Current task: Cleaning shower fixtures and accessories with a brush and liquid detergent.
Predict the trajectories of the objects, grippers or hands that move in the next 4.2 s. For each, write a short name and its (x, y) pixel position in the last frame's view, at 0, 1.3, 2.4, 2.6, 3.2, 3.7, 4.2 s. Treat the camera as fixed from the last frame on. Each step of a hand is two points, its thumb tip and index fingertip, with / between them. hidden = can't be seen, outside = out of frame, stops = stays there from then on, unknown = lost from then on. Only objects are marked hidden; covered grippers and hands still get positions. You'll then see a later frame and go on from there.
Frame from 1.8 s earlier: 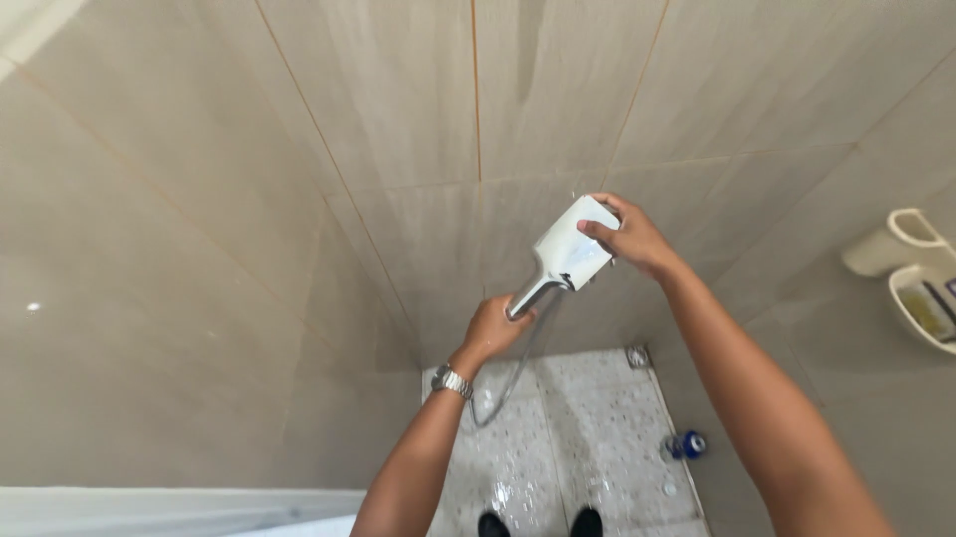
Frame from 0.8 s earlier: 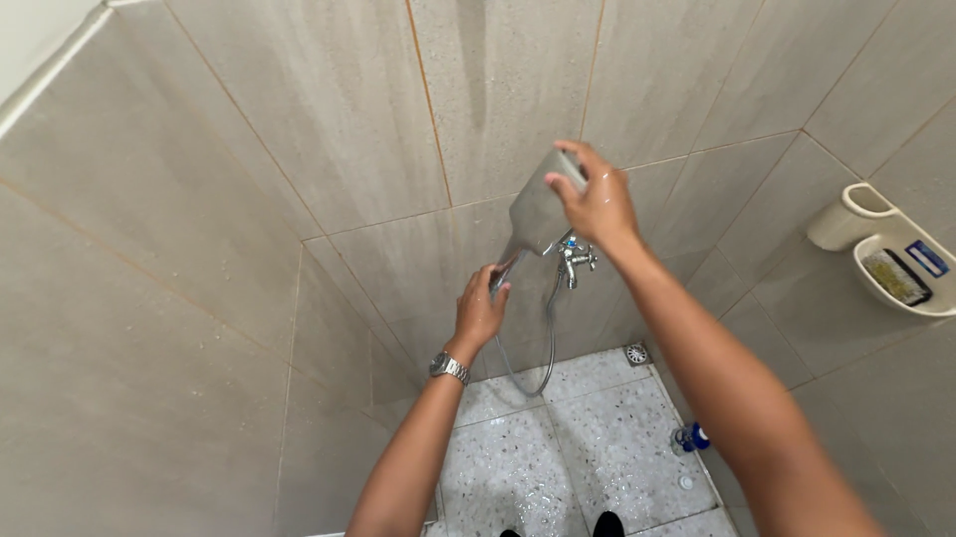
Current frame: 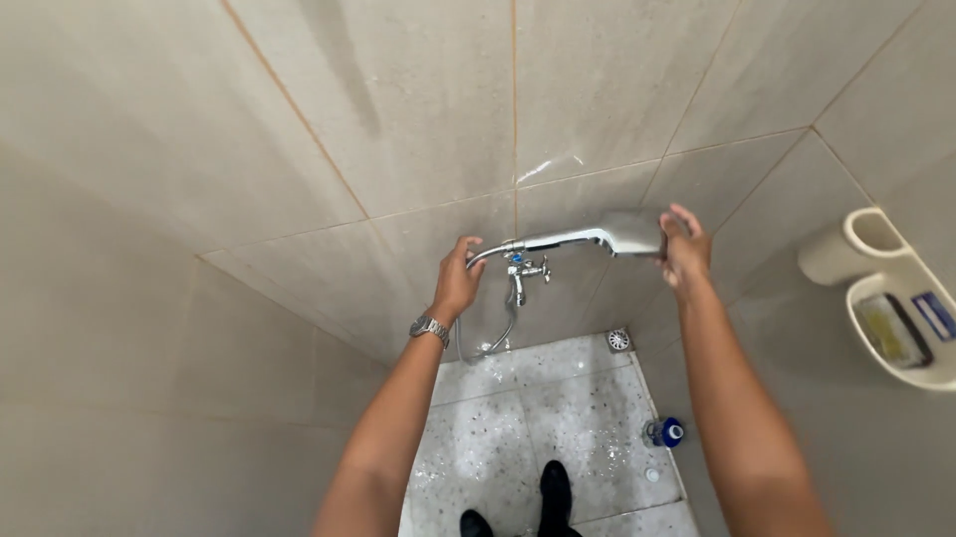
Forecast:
chrome handheld shower head: (624, 234) (536, 297) (525, 286) (532, 276) (553, 257) (561, 254) (568, 230)
flexible metal shower hose: (468, 355) (508, 327) (483, 328) (474, 336) (479, 341) (548, 301) (488, 259)
left hand: (484, 261)/(479, 243) (504, 255)/(504, 243) (480, 286)/(482, 285) (472, 298)/(473, 299) (471, 300)/(467, 292) (521, 261)/(505, 237) (525, 260)/(509, 236)
right hand: (666, 215)/(671, 204) (555, 293)/(548, 294) (533, 289)/(541, 264) (526, 282)/(532, 262) (558, 267)/(556, 251) (567, 263)/(568, 245) (571, 237)/(568, 220)

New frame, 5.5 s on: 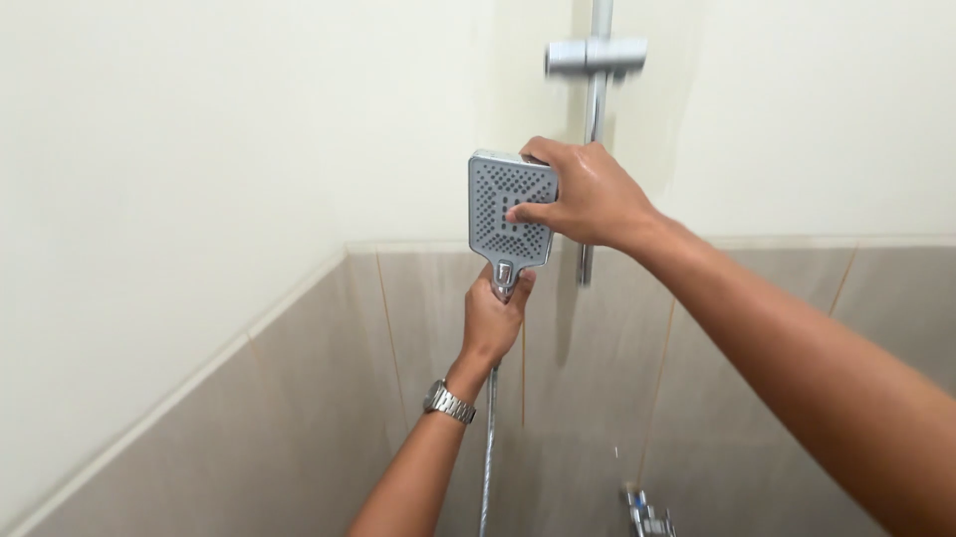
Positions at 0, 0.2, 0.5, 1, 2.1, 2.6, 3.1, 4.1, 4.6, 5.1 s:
chrome handheld shower head: (509, 213) (503, 105) outside outside hidden hidden hidden hidden hidden hidden
flexible metal shower hose: (488, 447) (469, 367) (514, 297) (527, 262) (469, 485) stops
left hand: (534, 272)/(519, 279) (519, 206)/(484, 192) (524, 171)/(492, 130) (518, 125)/(494, 75) (509, 195)/(497, 138) (444, 495)/(428, 476) outside outside outside outside
right hand: (510, 223)/(526, 178) (500, 99)/(527, 46) outside outside unknown

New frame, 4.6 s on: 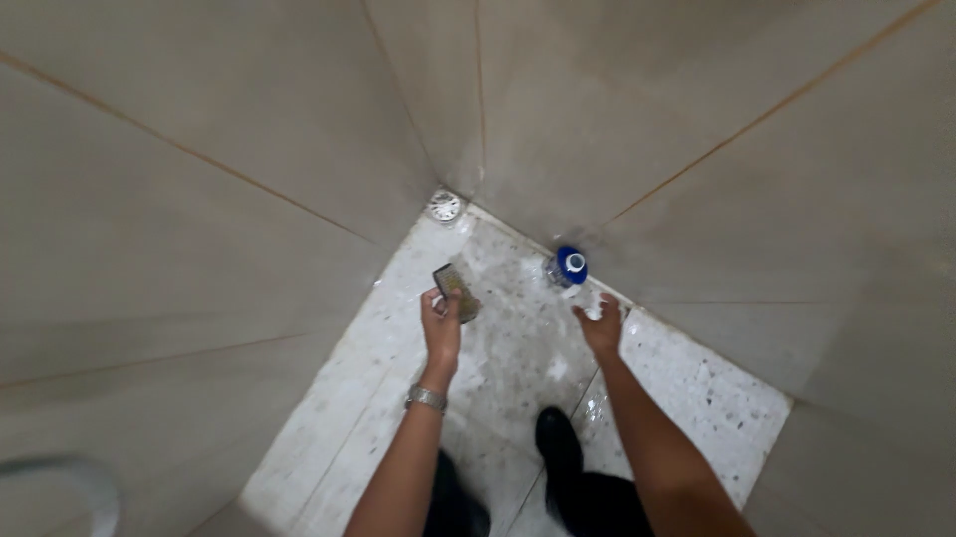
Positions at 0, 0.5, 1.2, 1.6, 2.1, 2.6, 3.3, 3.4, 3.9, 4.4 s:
black scrub brush with yellow-white bristles: (456, 292) (500, 275) (272, 438) hidden hidden hidden hidden hidden hidden hidden
blue detergent bottle: (568, 268) (600, 284) (489, 389) hidden hidden hidden hidden hidden hidden hidden
left hand: (456, 291)/(451, 290) (488, 267)/(484, 274) (341, 296)/(376, 289) unknown
right hand: (574, 309)/(602, 296) (575, 285)/(610, 276) (490, 346)/(544, 271) unknown

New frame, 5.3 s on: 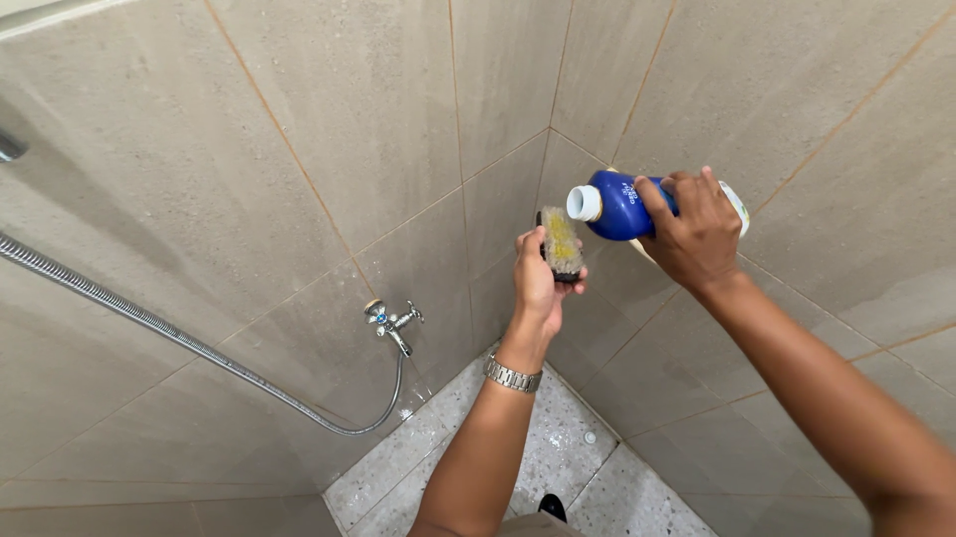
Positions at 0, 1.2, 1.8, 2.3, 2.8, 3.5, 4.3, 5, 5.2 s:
black scrub brush with yellow-white bristles: (560, 245) (566, 241) (566, 239) (564, 238) (561, 251) (522, 371) (520, 354) (473, 347) (428, 366)
blue detergent bottle: (639, 206) (651, 200) (650, 198) (646, 204) (649, 186) (576, 385) stops
left hand: (536, 230)/(550, 232) (541, 226)/(559, 228) (539, 224)/(557, 224) (540, 222)/(556, 222) (541, 237)/(558, 236) (512, 364)/(521, 363) (512, 349)/(519, 346) (461, 347)/(447, 339) (395, 336)/(382, 309)
right hand: (635, 211)/(643, 177) (651, 200)/(637, 180) (643, 201)/(631, 180) (641, 216)/(635, 179) (618, 223)/(671, 158) (565, 392)/(584, 379) (577, 392)/(603, 385) (478, 357)/(475, 346) (436, 364)/(435, 359)

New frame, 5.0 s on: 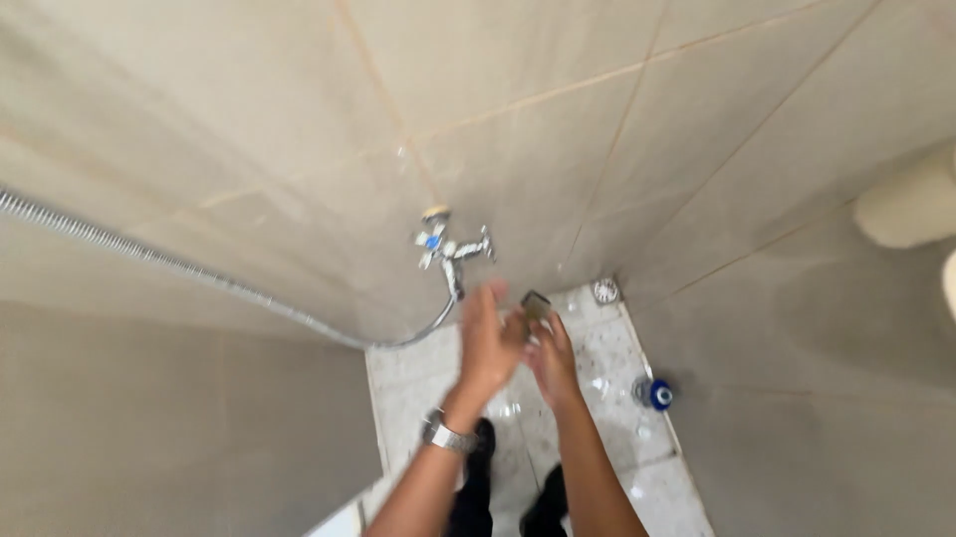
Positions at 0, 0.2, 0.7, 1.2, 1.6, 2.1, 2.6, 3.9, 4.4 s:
black scrub brush with yellow-white bristles: (535, 313) (470, 313) (453, 308) (481, 315) (640, 321) outside outside outside outside
chrome faucet knob with blue cap: (432, 242) (432, 242) (406, 241) (413, 261) stops
left hand: (519, 311)/(505, 292) (429, 265)/(423, 220) (437, 248)/(413, 262) (399, 265)/(418, 232) (421, 285)/(406, 240) (701, 270)/(723, 234) (923, 278)/outside outside outside
right hand: (537, 326)/(538, 309) (480, 314)/(482, 306) (460, 307)/(462, 305) (484, 310)/(487, 308) (638, 313)/(635, 313) outside outside outside outside

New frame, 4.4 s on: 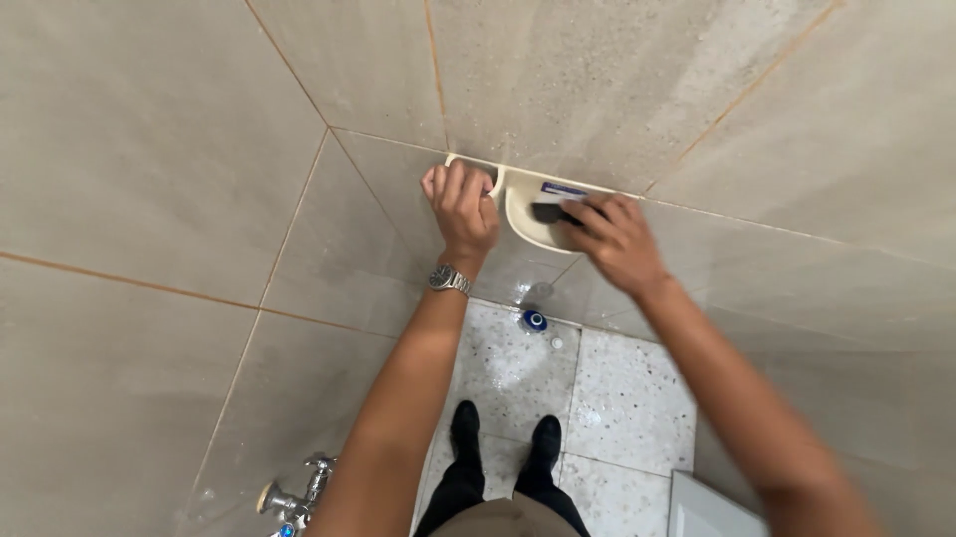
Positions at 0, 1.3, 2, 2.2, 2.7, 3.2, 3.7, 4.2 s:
black scrub brush with yellow-white bristles: (559, 212) (549, 198) (598, 205) (565, 198) (626, 218) (611, 214) (545, 196) (532, 208)
left hand: (486, 187)/(486, 185) (477, 191)/(480, 197) (473, 193)/(474, 201) (478, 196)/(477, 204) (474, 200)/(475, 208) (478, 206)/(476, 213) (462, 209)/(463, 217) (451, 211)/(452, 217)
right hand: (579, 236)/(565, 221) (581, 216)/(554, 209) (612, 214)/(589, 206) (590, 213)/(565, 202) (640, 227)/(617, 220) (619, 229)/(599, 218) (573, 220)/(550, 209) (558, 222)/(535, 213)

